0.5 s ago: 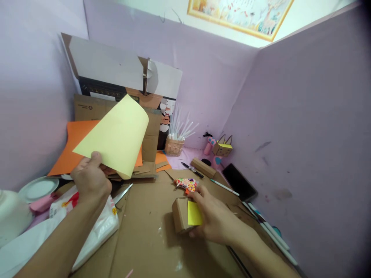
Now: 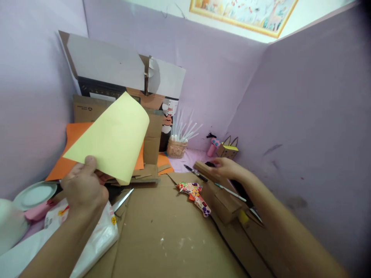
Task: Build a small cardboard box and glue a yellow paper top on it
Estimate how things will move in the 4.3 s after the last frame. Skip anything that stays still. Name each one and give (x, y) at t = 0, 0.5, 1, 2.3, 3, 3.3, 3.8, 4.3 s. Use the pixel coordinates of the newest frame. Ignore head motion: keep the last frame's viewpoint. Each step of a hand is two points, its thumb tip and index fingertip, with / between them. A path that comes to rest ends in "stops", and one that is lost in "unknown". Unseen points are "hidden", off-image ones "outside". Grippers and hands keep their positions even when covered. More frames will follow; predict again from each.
large pale yellow paper sheet: (115, 139) (114, 143) (117, 140) (182, 209) (189, 209) (194, 209) (189, 213) (187, 214)
black pom-pom: (210, 164) (182, 165) (135, 167) stops
white plastic tissue pack: (87, 236) (87, 236) (87, 236) (78, 173) (78, 157) (89, 151) stops
red and yellow scissors: (117, 206) (117, 206) (117, 206) (117, 206) (117, 206) (117, 206) (117, 206) (99, 228)
stack of flat cardboard scraps: (139, 177) (139, 177) (139, 177) (139, 177) (139, 177) (129, 183) (134, 170) (128, 166)
left hand: (97, 158)/(93, 164) (97, 159)/(94, 166) (100, 155)/(101, 156) (63, 210)/(80, 190) (97, 190)/(101, 166) (113, 187)/(120, 175) (122, 172)/(122, 165) (77, 258)/(95, 232)
right hand: (208, 172)/(209, 165) (196, 154)/(197, 152) (166, 162)/(168, 155) (199, 196)/(190, 190) (205, 196)/(201, 186) (209, 195)/(204, 185) (206, 196)/(202, 186) (203, 199)/(200, 187)

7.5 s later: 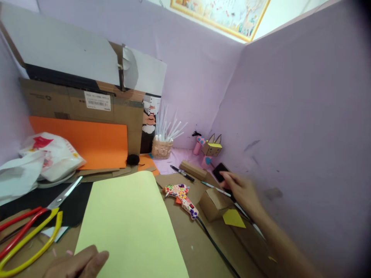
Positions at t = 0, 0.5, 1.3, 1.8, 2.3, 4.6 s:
small yellow paper square: (234, 219) (234, 219) (234, 219) (231, 216) (233, 216) (220, 196)
long narrow cardboard box: (193, 171) (192, 171) (143, 274) (140, 271) (140, 273) (142, 259)
right hand: (221, 176)/(217, 176) (203, 164)/(204, 164) (166, 268)/(175, 267) (236, 221)/(229, 211) (237, 226)/(230, 215) (213, 213)/(217, 189)

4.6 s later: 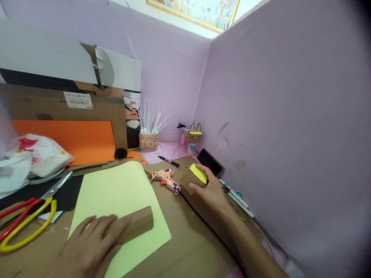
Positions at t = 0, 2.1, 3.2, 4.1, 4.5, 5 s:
small square cardboard box: (192, 182) (158, 214) (154, 218) (155, 212) (155, 213) (150, 216)
small yellow paper square: (198, 173) hidden (152, 206) (153, 208) (151, 209) (148, 210)
long narrow cardboard box: (130, 225) (108, 203) stops
left hand: (117, 243)/(131, 222) (156, 222)/(156, 212) (136, 209)/(133, 211) (150, 218)/(150, 198) (144, 219)/(146, 196) (142, 212)/(146, 193)

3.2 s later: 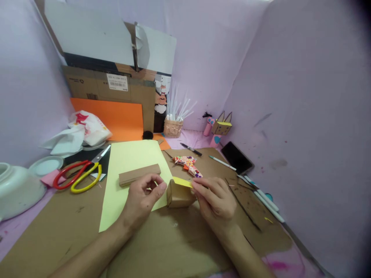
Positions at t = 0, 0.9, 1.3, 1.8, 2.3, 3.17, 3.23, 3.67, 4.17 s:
small square cardboard box: (181, 194) (180, 190) (180, 191) (176, 192) (171, 193) (175, 191) (176, 191) (174, 190) (174, 188)
small yellow paper square: (183, 182) (178, 186) (177, 186) (177, 186) (175, 187) (175, 186) (175, 187) (175, 183) (174, 176)
left hand: (166, 183)/(162, 185) (175, 194)/(175, 177) (170, 193)/(171, 175) (169, 187)/(172, 173) (165, 179)/(169, 172) (172, 184)/(171, 174) (172, 183)/(171, 174) (172, 179)/(173, 175) (165, 176)/(167, 175)
right hand: (198, 188)/(188, 186) (179, 202)/(183, 174) (171, 201)/(176, 179) (178, 194)/(177, 178) (178, 195)/(174, 182) (189, 183)/(184, 175) (188, 183)/(183, 175) (181, 188)/(179, 176) (193, 178)/(182, 174)

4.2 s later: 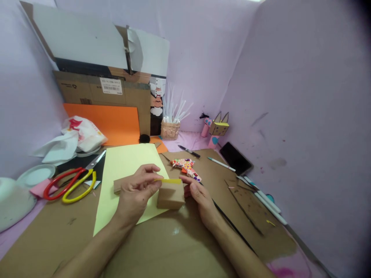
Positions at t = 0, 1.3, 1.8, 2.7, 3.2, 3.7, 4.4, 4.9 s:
small square cardboard box: (171, 195) (171, 197) (170, 198) (173, 196) (173, 196) (173, 197) (171, 197) (171, 204)
small yellow paper square: (171, 181) (172, 193) (173, 194) (172, 193) (172, 192) (172, 191) (172, 193) (174, 204)
left hand: (162, 182)/(163, 181) (167, 207)/(168, 177) (167, 187)/(169, 181) (169, 189)/(168, 181) (168, 187)/(169, 182) (169, 188)/(169, 182) (169, 189)/(168, 182) (167, 199)/(169, 188)
right hand: (191, 183)/(180, 179) (179, 195)/(175, 183) (176, 197)/(174, 184) (179, 206)/(180, 201) (182, 203)/(181, 199) (181, 208)/(183, 198) (180, 200)/(183, 204) (176, 206)/(179, 188)

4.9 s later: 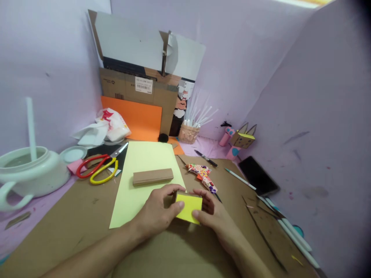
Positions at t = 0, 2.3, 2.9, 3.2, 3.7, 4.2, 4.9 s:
small square cardboard box: (188, 207) (191, 206) (186, 197) (186, 196) (187, 200) (189, 200) (194, 204)
small yellow paper square: (189, 208) (194, 212) (187, 192) (186, 191) (188, 193) (189, 192) (195, 210)
left hand: (184, 201)/(186, 191) (188, 218)/(182, 184) (185, 196)/(184, 187) (186, 195)/(186, 187) (187, 197)/(187, 192) (186, 197)/(188, 196) (195, 214)/(185, 188)
right hand: (192, 210)/(194, 192) (200, 212)/(194, 190) (206, 190)/(192, 185) (201, 209)/(206, 191) (200, 209)/(197, 206) (234, 201)/(222, 215) (200, 209)/(198, 190)

